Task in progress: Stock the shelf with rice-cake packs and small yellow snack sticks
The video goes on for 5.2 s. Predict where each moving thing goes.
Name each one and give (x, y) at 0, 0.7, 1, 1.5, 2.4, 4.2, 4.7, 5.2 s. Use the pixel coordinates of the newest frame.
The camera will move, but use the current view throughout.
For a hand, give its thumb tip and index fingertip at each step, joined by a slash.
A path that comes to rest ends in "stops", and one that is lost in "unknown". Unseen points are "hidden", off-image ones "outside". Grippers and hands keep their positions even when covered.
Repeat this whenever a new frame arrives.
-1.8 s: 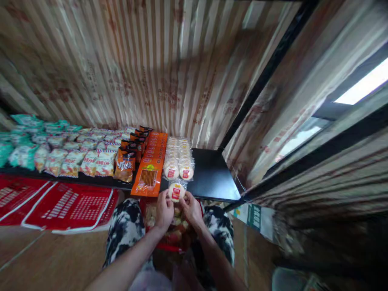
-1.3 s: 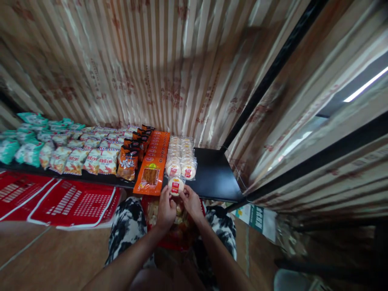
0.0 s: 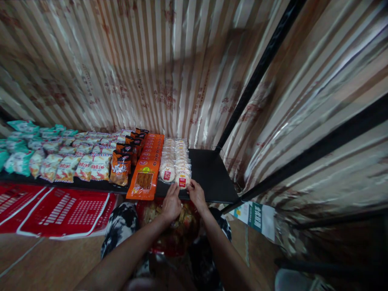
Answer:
right hand: (188, 184)/(186, 181) (190, 185)/(192, 180) (187, 188)/(183, 181) (186, 188)/(183, 182) (187, 190)/(182, 183) (158, 234)/(155, 235) (160, 234)/(157, 236) (166, 223)/(162, 221)

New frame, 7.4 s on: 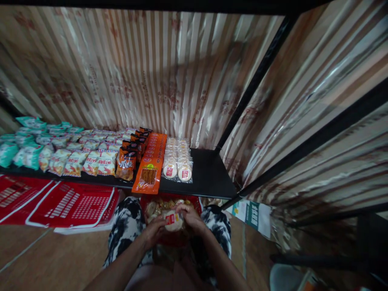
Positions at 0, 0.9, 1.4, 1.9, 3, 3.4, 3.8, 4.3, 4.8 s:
round white rice-cake pack with red label: (173, 221) (174, 212) (170, 204) (174, 203) (171, 180) (171, 177) (170, 176) stops
left hand: (169, 221)/(170, 216) (172, 217)/(170, 213) (168, 213)/(164, 212) (170, 211)/(167, 207) (170, 200)/(173, 186) (171, 197)/(173, 183) (172, 196)/(172, 182) (172, 196)/(172, 185) (175, 193)/(171, 183)
right hand: (177, 209)/(176, 213) (178, 213)/(175, 210) (175, 203)/(173, 198) (179, 205)/(179, 196) (177, 183)/(176, 178) (177, 180)/(176, 176) (177, 179)/(178, 174) (182, 181)/(180, 175) (185, 176)/(190, 166)

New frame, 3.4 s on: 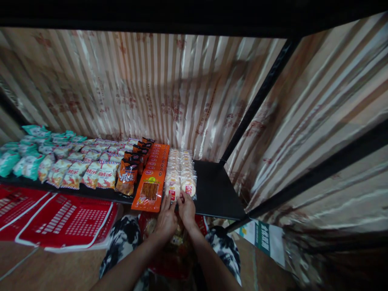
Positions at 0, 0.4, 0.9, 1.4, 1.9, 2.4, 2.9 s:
left hand: (172, 216)/(175, 200) (174, 216)/(175, 199) (174, 215)/(174, 201) (178, 212)/(173, 199) (176, 209)/(174, 199) (175, 204)/(170, 190) (175, 204)/(172, 191)
right hand: (179, 197)/(178, 192) (180, 195)/(180, 189) (185, 198)/(182, 191) (188, 192)/(193, 181) stops

